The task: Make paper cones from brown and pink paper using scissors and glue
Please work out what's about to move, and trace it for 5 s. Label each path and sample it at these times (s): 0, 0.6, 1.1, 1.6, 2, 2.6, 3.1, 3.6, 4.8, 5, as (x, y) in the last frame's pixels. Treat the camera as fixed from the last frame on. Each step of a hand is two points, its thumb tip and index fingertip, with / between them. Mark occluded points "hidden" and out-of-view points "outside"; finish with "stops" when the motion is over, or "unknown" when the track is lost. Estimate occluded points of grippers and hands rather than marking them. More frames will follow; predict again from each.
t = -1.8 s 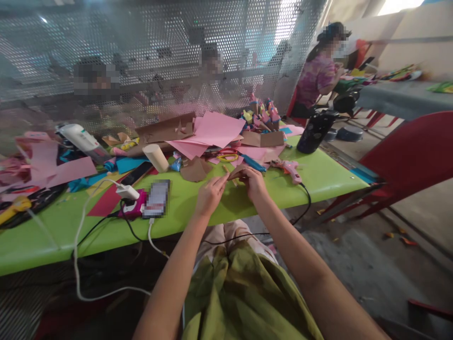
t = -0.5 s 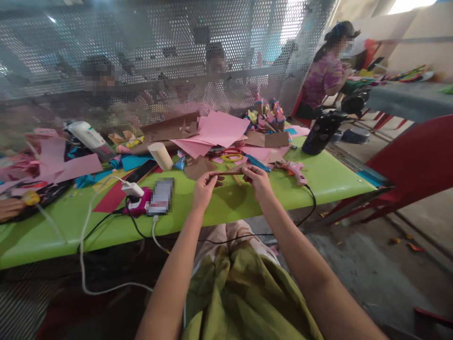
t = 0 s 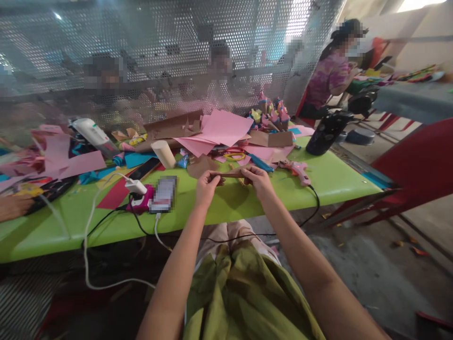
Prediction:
left hand: (222, 175)/(220, 175) (221, 177)/(224, 176) (228, 180)/(233, 173) (227, 179)/(233, 173) (227, 179)/(233, 174) (224, 175)/(222, 175) (223, 177)/(224, 175) (220, 172)/(218, 172) (226, 177)/(226, 179) (228, 178)/(227, 180)
right hand: (241, 169)/(242, 174) (241, 167)/(246, 175) (241, 168)/(247, 175) (244, 165)/(249, 175) (242, 169)/(245, 174) (244, 167)/(248, 173) (245, 166)/(249, 174) (239, 170)/(244, 173) (234, 176)/(235, 173) (233, 175)/(235, 174)

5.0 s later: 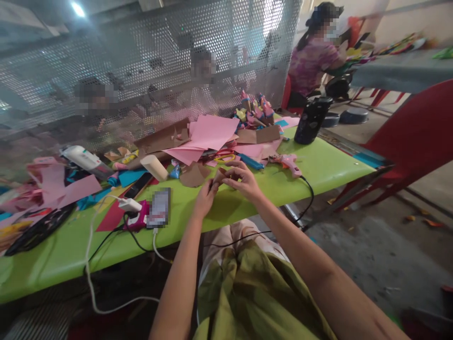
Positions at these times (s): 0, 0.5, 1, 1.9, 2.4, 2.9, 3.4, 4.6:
brown paper piece: (221, 176) (221, 177) (226, 173) (226, 173) (223, 176) (219, 179) (221, 174) (210, 164)
left hand: (219, 183)/(219, 185) (220, 183)/(220, 184) (209, 178)/(213, 186) (218, 183)/(220, 191) (209, 178)/(210, 174) (214, 181)/(217, 174) (217, 177)/(218, 172) (205, 164)/(203, 168)
right hand: (222, 181)/(224, 179) (222, 179)/(225, 181) (234, 168)/(236, 172) (231, 171)/(233, 174) (228, 175)/(230, 177) (218, 182)/(216, 181) (222, 176)/(219, 177) (220, 167)/(221, 167)

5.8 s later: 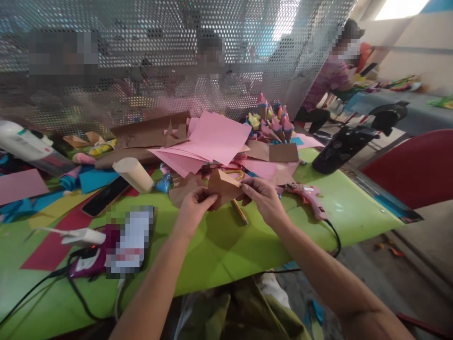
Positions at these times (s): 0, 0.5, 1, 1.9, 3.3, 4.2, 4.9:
brown paper piece: (224, 187) (215, 182) stops
pink hot glue gun: (309, 195) (309, 195) (342, 186) (270, 190) (274, 189) (264, 193) (259, 197)
left hand: (220, 195)/(214, 196) (213, 191)/(206, 195) stops
right hand: (240, 184)/(238, 189) (311, 198)/(319, 201) (326, 202)/(330, 193) (264, 201)/(264, 210) (266, 199)/(269, 210) (256, 204)/(264, 215) (251, 208)/(259, 219)

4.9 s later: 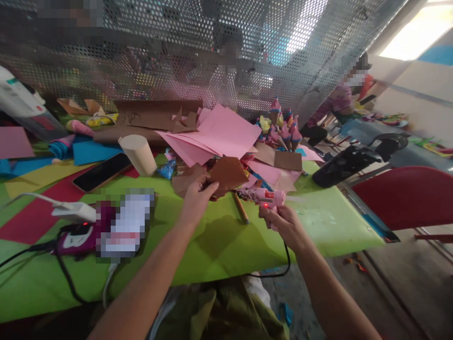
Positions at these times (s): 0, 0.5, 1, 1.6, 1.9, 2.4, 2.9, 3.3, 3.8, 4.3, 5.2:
pink hot glue gun: (266, 197) (265, 197) (260, 200) (258, 201) (258, 201) (262, 200) (267, 199) (265, 199) (262, 199) (257, 201) (265, 200)
right hand: (258, 207)/(263, 219) (257, 207)/(261, 219) (255, 210)/(260, 221) (251, 212)/(256, 222) (251, 212)/(256, 223) (254, 211)/(259, 220) (259, 208)/(263, 221) (258, 210)/(264, 222) (254, 211)/(257, 220) (250, 212)/(254, 222) (257, 210)/(264, 221)

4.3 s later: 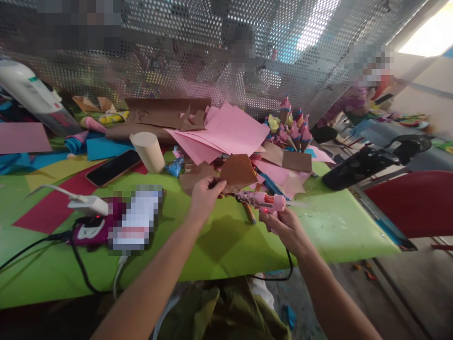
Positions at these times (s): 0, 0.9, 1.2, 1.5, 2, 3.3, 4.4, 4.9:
brown paper piece: (237, 174) (237, 172) (237, 173) (236, 173) (236, 172) (232, 170) (227, 173) (240, 180)
pink hot glue gun: (265, 201) (274, 200) (283, 196) (290, 196) (290, 195) (335, 197) (330, 207) (330, 207)
left hand: (227, 181)/(227, 186) (228, 181)/(226, 185) (228, 181)/(225, 184) (228, 181)/(225, 184) (230, 180)/(224, 183) (228, 178)/(220, 180) (232, 182)/(224, 181) (245, 188)/(234, 185)
right hand: (257, 212)/(261, 222) (265, 210)/(271, 222) (273, 206)/(278, 220) (279, 204)/(282, 219) (281, 202)/(286, 220) (332, 203)/(318, 207) (281, 204)/(277, 192) (246, 194)/(240, 176)

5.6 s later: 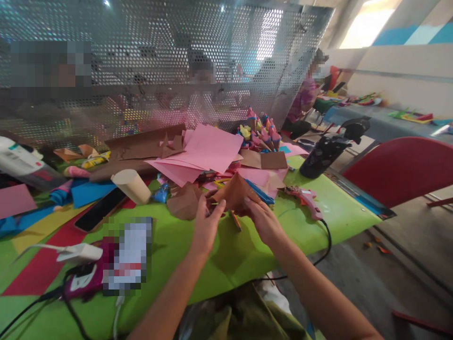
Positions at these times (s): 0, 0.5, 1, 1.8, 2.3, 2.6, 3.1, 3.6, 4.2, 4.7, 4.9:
brown paper piece: (236, 194) (238, 204) (235, 206) (230, 209) (229, 210) (229, 212) (231, 213) (233, 211) stops
left hand: (228, 201)/(219, 194) (227, 199)/(231, 200) (230, 202)/(231, 200) (228, 203)/(229, 191) (224, 207)/(224, 188) (220, 199)/(227, 190) (222, 200)/(226, 205) stops
right hand: (243, 198)/(237, 201) (241, 205)/(239, 212) (234, 211)/(225, 200) (235, 215)/(227, 192) (236, 217)/(225, 196) (236, 217)/(225, 197) (234, 215)/(224, 200) (237, 219)/(226, 199) (231, 221)/(231, 206) (233, 219)/(229, 201) (233, 220)/(228, 198)

